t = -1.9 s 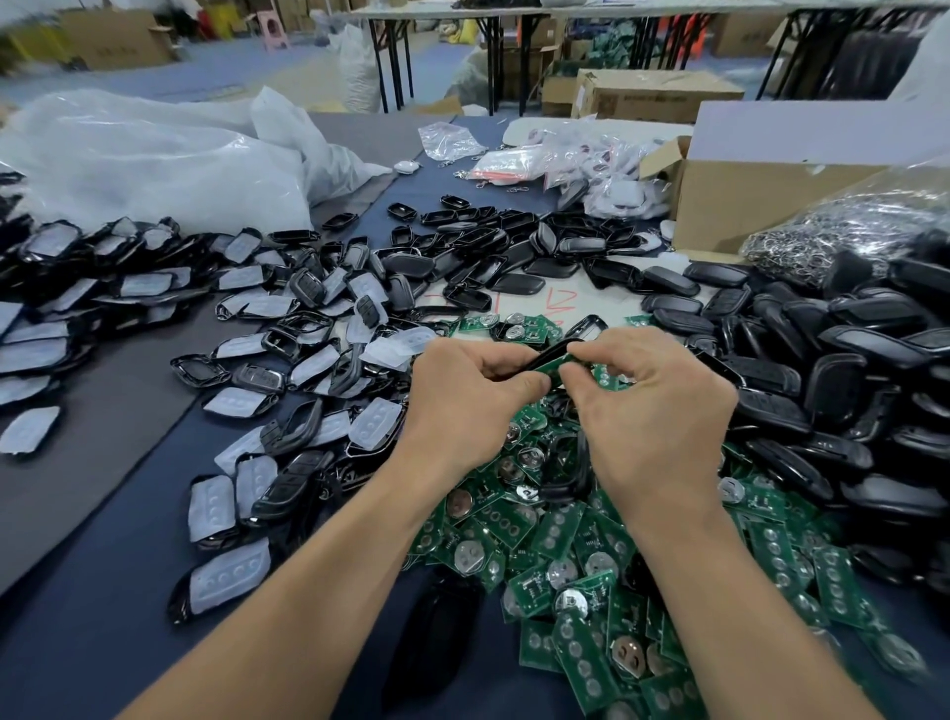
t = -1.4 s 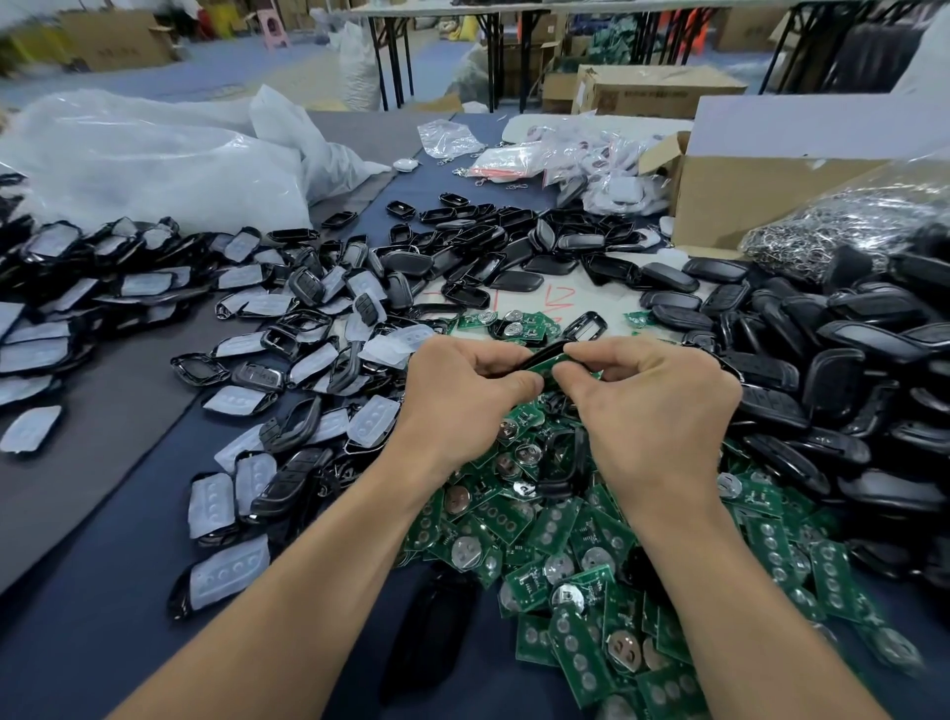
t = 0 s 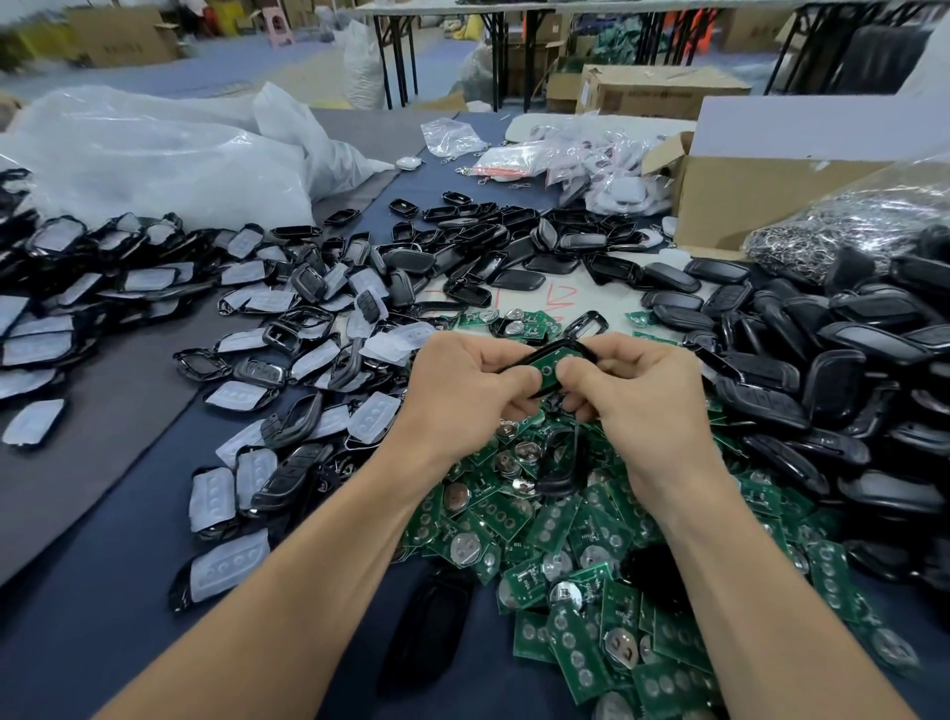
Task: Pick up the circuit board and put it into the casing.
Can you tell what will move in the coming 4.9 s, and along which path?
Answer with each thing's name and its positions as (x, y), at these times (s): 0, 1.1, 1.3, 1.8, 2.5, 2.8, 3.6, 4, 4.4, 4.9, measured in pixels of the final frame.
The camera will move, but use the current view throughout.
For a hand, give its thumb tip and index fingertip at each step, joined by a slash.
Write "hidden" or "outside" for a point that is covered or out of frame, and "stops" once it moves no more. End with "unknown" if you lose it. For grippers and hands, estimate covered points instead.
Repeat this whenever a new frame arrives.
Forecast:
black key fob casing: (554, 350) (539, 364) (508, 324) (153, 360) (174, 374) (213, 385) (397, 418) (476, 401) (488, 403) (485, 417)
green circuit board: (551, 367) (540, 375) (511, 330) (145, 347) (170, 366) (209, 373) (397, 403) (476, 403) (487, 407) (483, 413)
black cover with grey button pad: (255, 478) (255, 478) (255, 478) (275, 467) (305, 449) (320, 441) (474, 439) (539, 438) (544, 454) (570, 446)
left hand: (533, 374)/(555, 357) (547, 395)/(563, 397) (506, 363)/(520, 349) (173, 370)/(167, 361) (193, 386)/(186, 378) (230, 390)/(222, 380) (428, 432)/(444, 420) (508, 446)/(519, 425) (509, 449)/(530, 420) (477, 411)/(533, 397)
right hand: (552, 364)/(560, 346) (539, 370)/(540, 346) (525, 361)/(531, 329) (231, 514)/(232, 515) (244, 503)/(244, 440) (353, 460)/(318, 410) (501, 455)/(509, 409) (567, 456)/(576, 442) (523, 475)/(525, 438) (555, 472)/(582, 424)

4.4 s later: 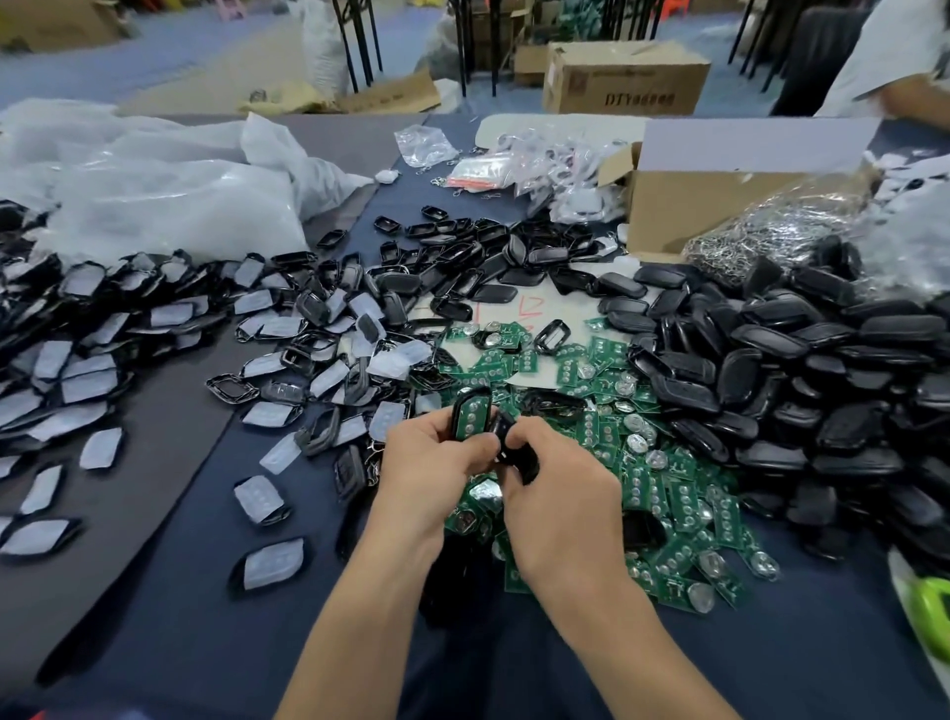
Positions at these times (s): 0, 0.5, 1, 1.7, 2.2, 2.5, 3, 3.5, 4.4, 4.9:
black key fob casing: (472, 414) (470, 426) (507, 447) (518, 457) (519, 456) (516, 452) (537, 456) (549, 462) (512, 427) hidden
green circuit board: (472, 417) (469, 423) (513, 445) hidden hidden hidden hidden hidden hidden hidden
black cover with grey button pad: (517, 450) (535, 444) (528, 448) (525, 457) (527, 456) (522, 449) (540, 446) (550, 454) (518, 425) hidden
left hand: (490, 447)/(504, 427) (465, 422)/(506, 409) (512, 446)/(507, 411) (520, 497)/(525, 428) (521, 486)/(523, 428) (526, 475)/(517, 420) (520, 454)/(530, 428) (524, 457)/(547, 432) (491, 380)/(544, 410) (462, 415)/(485, 402)
right hand: (501, 467)/(501, 441) (525, 463)/(542, 427) (517, 481)/(526, 437) (527, 494)/(523, 443) (521, 493)/(524, 448) (520, 492)/(512, 443) (542, 466)/(535, 419) (542, 470)/(534, 433) (494, 459)/(486, 445) (676, 318)/(647, 314)

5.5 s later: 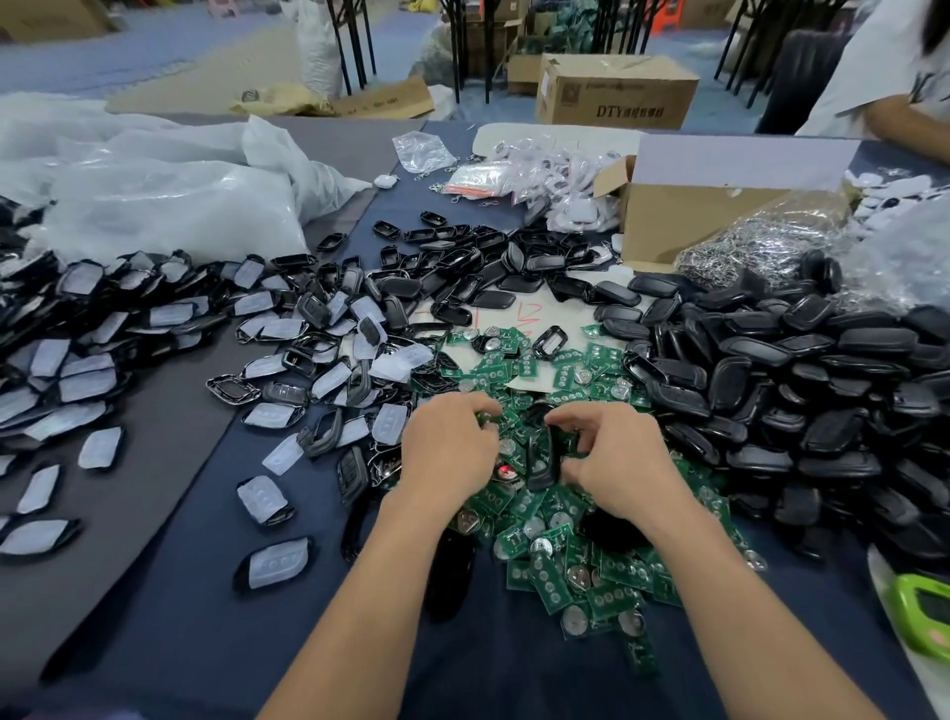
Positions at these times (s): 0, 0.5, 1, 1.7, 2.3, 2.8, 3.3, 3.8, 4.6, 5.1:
black key fob casing: (451, 313) (451, 313) (451, 313) (471, 296) (530, 447) (530, 436) (535, 431) (542, 433) (547, 425) (551, 434)
green circuit board: hidden (590, 420) (590, 419) (590, 417) (592, 449) (610, 451) (601, 442) (611, 444) (571, 426) (556, 445)
left hand: (485, 417)/(498, 404) (422, 383)/(442, 357) (437, 309)/(433, 271) (459, 294)/(463, 288) (523, 450)/(518, 424) (522, 470)/(530, 424) (519, 458)/(517, 420) (518, 459)/(523, 430) (532, 452)/(535, 433) (536, 464)/(554, 447)
right hand: (565, 463)/(543, 416) (594, 423)/(584, 422) (582, 442)/(567, 431) (573, 411)/(583, 423) (576, 446)/(577, 420) (591, 471)/(613, 445) (575, 459)/(577, 415) (594, 452)/(574, 421) (573, 420)/(571, 401) (558, 437)/(566, 438)

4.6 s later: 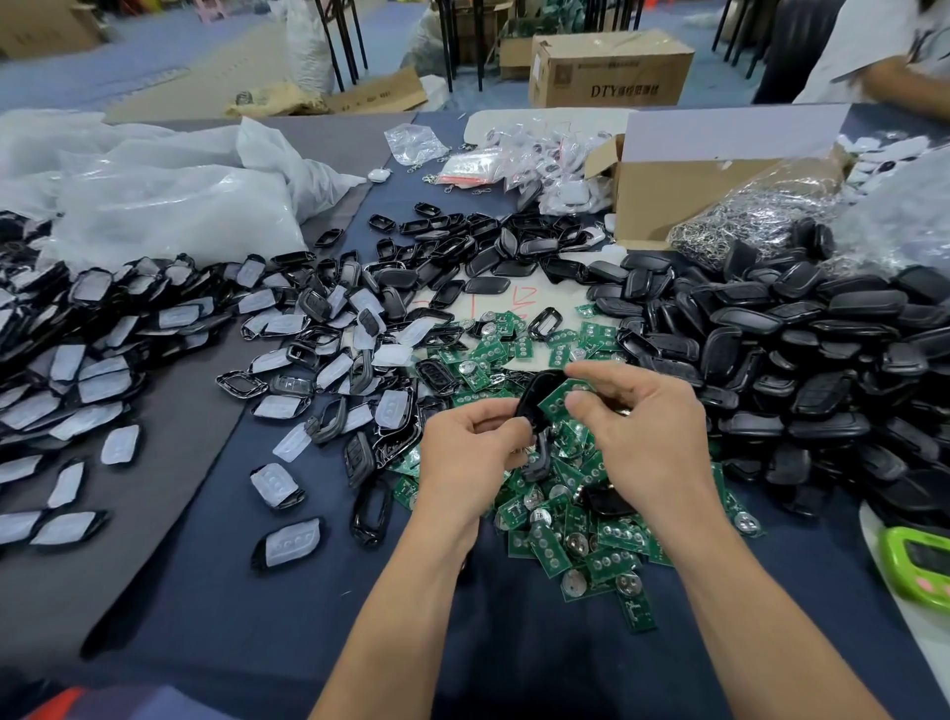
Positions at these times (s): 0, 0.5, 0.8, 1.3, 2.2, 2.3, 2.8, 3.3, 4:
black key fob casing: (537, 398) (539, 405) (541, 406) (544, 403) (533, 430) (530, 433) (533, 424) (514, 440) (524, 455)
green circuit board: (561, 399) (548, 419) (544, 418) (546, 409) (534, 426) (531, 429) (534, 420) (514, 436) (525, 451)
black cover with grey button pad: (276, 485) (276, 485) (276, 485) (276, 485) (276, 485) (276, 485) (281, 487) (277, 455) (496, 453)
left hand: (527, 426)/(529, 408) (531, 438)/(545, 419) (545, 445)/(530, 414) (534, 435)/(523, 414) (521, 444)/(512, 394) (518, 447)/(510, 395) (256, 485)/(281, 469) (263, 463)/(269, 456) (479, 462)/(492, 432)
right hand: (564, 394)/(559, 375) (551, 411)/(557, 411) (549, 411)/(564, 418) (540, 409)/(568, 365) (536, 438)/(521, 427) (531, 442)/(508, 433) (541, 427)/(512, 411) (520, 441)/(491, 429) (518, 463)/(491, 442)

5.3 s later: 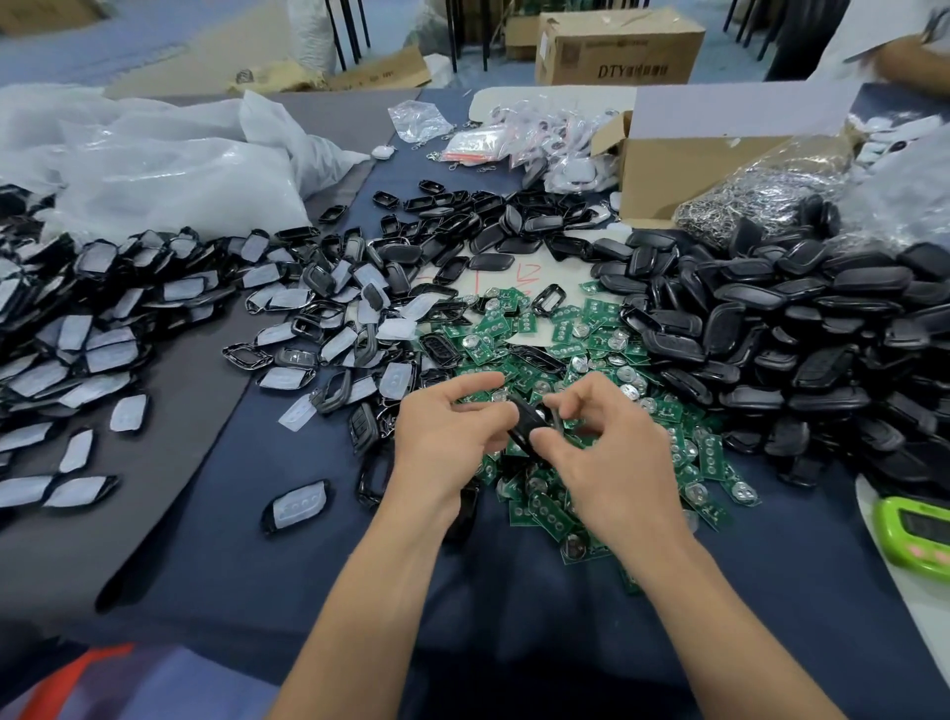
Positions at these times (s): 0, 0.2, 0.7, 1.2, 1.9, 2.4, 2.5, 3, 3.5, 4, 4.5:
black key fob casing: (524, 430) (545, 427) (521, 432) (542, 418) (546, 413) (534, 423) (534, 423) (553, 437) (545, 410) (556, 398) (551, 399)
black cover with grey button pad: (527, 422) (552, 429) (569, 423) (562, 410) (557, 413) (544, 421) (543, 420) (554, 429) (548, 402) (559, 389) (555, 392)
left hand: (509, 413)/(503, 381) (527, 407)/(525, 376) (527, 417)/(500, 401) (544, 406)/(549, 389) (541, 434)/(543, 385) (542, 445)/(536, 394) (538, 445)/(540, 396) (516, 404)/(530, 395) (543, 405)/(555, 385) (550, 399)/(558, 363) (537, 386)/(557, 367)
right hand: (531, 435)/(553, 418) (531, 446)/(543, 423) (561, 437)/(561, 408) (546, 441)/(559, 399) (541, 449)/(550, 399) (539, 453)/(531, 402) (536, 454)/(531, 400) (545, 450)/(530, 398) (550, 415)/(548, 385) (559, 404)/(564, 370) (546, 405)/(539, 381)

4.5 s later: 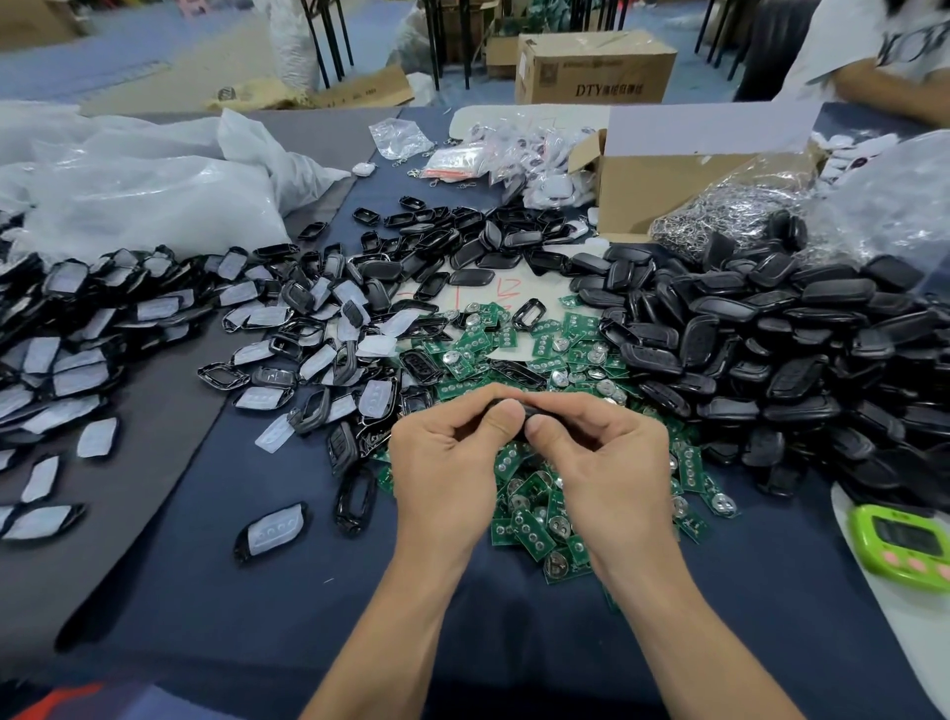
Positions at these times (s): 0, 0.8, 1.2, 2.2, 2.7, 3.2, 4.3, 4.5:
black key fob casing: (527, 416) (499, 430) (505, 427) (523, 418) (527, 435) (526, 431) (552, 439) (549, 437)
black cover with grey button pad: (528, 410) (505, 425) (513, 423) (520, 410) (527, 428) (526, 424) (552, 432) (549, 428)
left hand: (513, 403)/(531, 384) (485, 395)/(522, 397) (495, 388)/(528, 400) (519, 401)/(534, 388) (525, 436)/(524, 408) (521, 428)/(523, 406) (534, 434)/(528, 423) (533, 429)/(534, 410)
right hand: (523, 421)/(514, 398) (500, 437)/(495, 420) (514, 431)/(509, 418) (514, 441)/(514, 404) (524, 446)/(523, 424) (523, 444)/(519, 415) (534, 448)/(539, 409) (540, 456)/(540, 413)

